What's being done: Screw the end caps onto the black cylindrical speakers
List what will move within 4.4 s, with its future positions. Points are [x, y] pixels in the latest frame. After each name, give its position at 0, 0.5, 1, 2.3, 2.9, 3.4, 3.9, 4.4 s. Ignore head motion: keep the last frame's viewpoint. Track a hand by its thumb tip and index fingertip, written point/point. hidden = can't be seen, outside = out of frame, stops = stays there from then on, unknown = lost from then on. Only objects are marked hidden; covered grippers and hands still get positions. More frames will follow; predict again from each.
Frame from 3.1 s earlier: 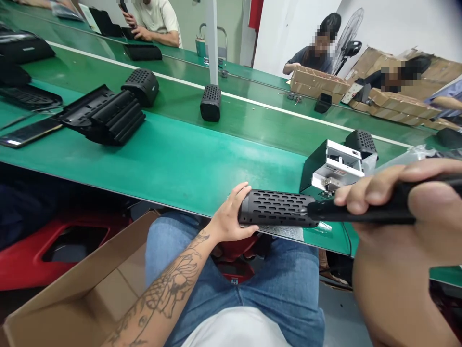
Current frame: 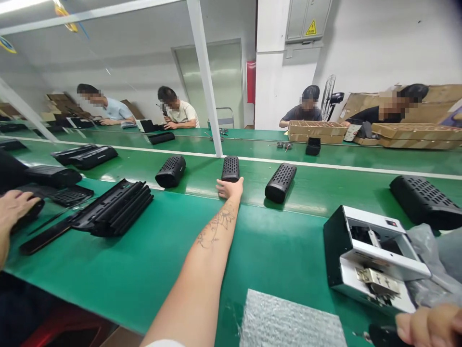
black cylindrical speaker: [230, 171] [249, 205] outside outside outside outside outside outside
left hand: [243, 178]/[221, 175] [237, 228]/[225, 210] outside/[261, 307] outside/[258, 307] outside/[257, 305] outside/[253, 304] outside/[255, 306] outside/[258, 310]

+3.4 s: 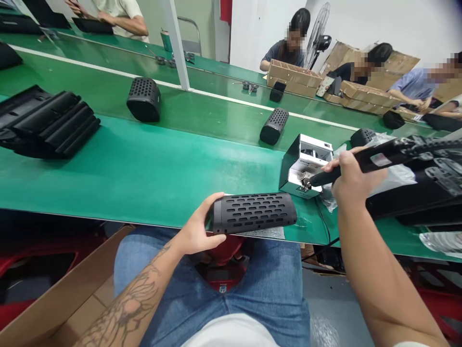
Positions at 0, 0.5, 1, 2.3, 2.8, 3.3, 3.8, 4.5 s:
black electric screwdriver: [365, 161] [364, 207] [328, 208] [359, 157] [335, 206] [254, 196] [253, 204] [368, 151]
black cylindrical speaker: [253, 212] [254, 213] [249, 213] [254, 212] [252, 212] [242, 214] [240, 216] [246, 217]
left hand: [223, 235]/[223, 195] [228, 239]/[225, 195] [230, 238]/[227, 196] [231, 236]/[225, 198] [231, 236]/[225, 197] [234, 241]/[226, 198] [234, 240]/[227, 199] [251, 288]/[249, 261]
right hand: [343, 149]/[347, 157] [363, 193]/[364, 187] [290, 207]/[297, 202] [343, 145]/[347, 154] [345, 180]/[342, 176] [216, 209]/[228, 200] [212, 228]/[224, 217] [343, 140]/[352, 147]

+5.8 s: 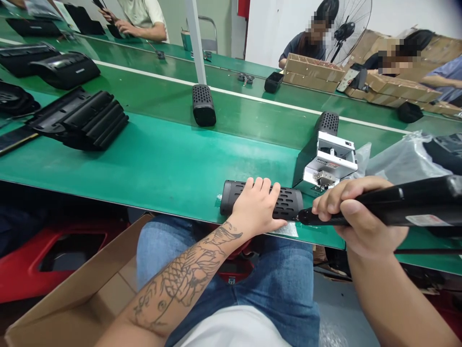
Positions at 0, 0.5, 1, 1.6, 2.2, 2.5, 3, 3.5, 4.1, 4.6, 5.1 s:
black electric screwdriver: [386, 206] [375, 205] [412, 155] [388, 218] [331, 202] [326, 202] [408, 165] [425, 167] [293, 190] [281, 191] [360, 169]
black cylindrical speaker: [261, 201] [261, 201] [263, 204] [265, 205] [261, 206] [262, 207] [270, 207] [275, 210] [257, 212] [255, 212] [266, 210]
left hand: [286, 222]/[277, 186] [286, 222]/[277, 185] [289, 224]/[278, 185] [263, 225]/[271, 187] [262, 224]/[270, 187] [262, 223]/[270, 187] [266, 225]/[276, 190] [255, 228]/[262, 186] [251, 229]/[247, 191] [251, 230]/[248, 191] [244, 232]/[245, 191]
right hand: [338, 204]/[347, 201] [327, 205]/[334, 206] [376, 147]/[386, 154] [386, 206]/[386, 197] [286, 202]/[296, 201] [280, 207]/[291, 206] [366, 149]/[373, 161] [393, 152]/[399, 163] [247, 197]/[260, 188] [237, 206]/[249, 201] [317, 163]/[322, 162]

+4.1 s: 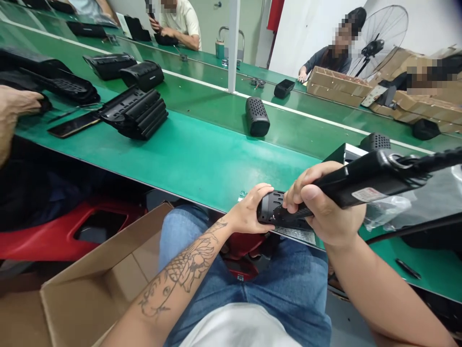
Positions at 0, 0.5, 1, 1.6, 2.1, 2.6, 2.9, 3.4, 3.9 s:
black electric screwdriver: [346, 187] [331, 188] [417, 174] [441, 183] outside outside outside outside [457, 227]
black cylindrical speaker: [287, 209] [285, 210] [296, 209] [314, 134] [323, 129] stops
black cylindrical speaker: [257, 116] [257, 116] [257, 116] [257, 116] [257, 116] [275, 148] [285, 167] [297, 210] [293, 211]
left hand: [273, 227]/[275, 190] [272, 228]/[275, 190] [266, 228]/[272, 190] [307, 153]/[295, 132] [298, 129]/[286, 113] unknown
right hand: [299, 190]/[309, 183] [284, 197]/[294, 194] [373, 166]/[374, 166] [404, 169]/[412, 176] unknown

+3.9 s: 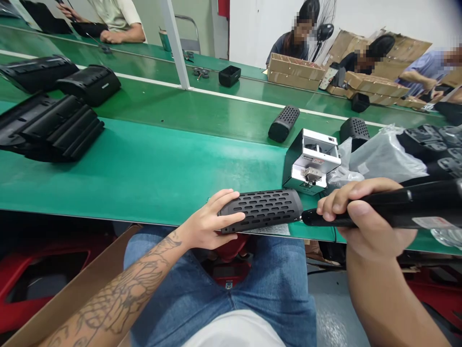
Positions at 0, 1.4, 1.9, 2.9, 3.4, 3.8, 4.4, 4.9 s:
black electric screwdriver: [390, 209] [369, 157] [358, 215] [325, 192] [366, 152] [371, 178] [258, 197] [254, 205]
left hand: [233, 232]/[245, 217] [233, 232]/[232, 193] [237, 232]/[231, 192] [237, 233]/[234, 195] stops
right hand: [351, 202]/[359, 199] [345, 151]/[352, 155] [350, 218]/[343, 205] [287, 196]/[297, 195] [343, 140]/[351, 148] [377, 151]/[386, 160] [224, 204]/[237, 196] [217, 217]/[229, 212]

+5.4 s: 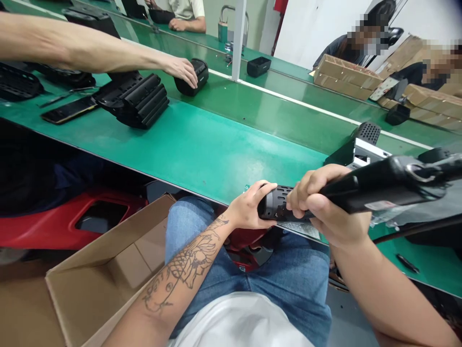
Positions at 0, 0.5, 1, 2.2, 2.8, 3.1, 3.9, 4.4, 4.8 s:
black electric screwdriver: [354, 193] [445, 166] outside [447, 218] [442, 173] outside [418, 207] [410, 202] [460, 180]
black cylindrical speaker: [289, 203] [293, 215] [295, 203] [293, 200] [298, 203] [301, 204] [296, 205] [296, 204] [303, 205]
left hand: [274, 223]/[276, 186] [285, 279]/[303, 264] [308, 227]/[311, 192] [312, 221]/[306, 188] [318, 225]/[311, 189] [294, 222]/[302, 186] [294, 222]/[302, 186] [295, 222]/[301, 186] [301, 224]/[306, 188]
right hand: [309, 201]/[316, 195] [418, 151]/[430, 160] outside [390, 209]/[399, 212] [418, 158]/[421, 168] outside [356, 199]/[368, 203] [358, 204]/[369, 204] [442, 160]/[458, 171]

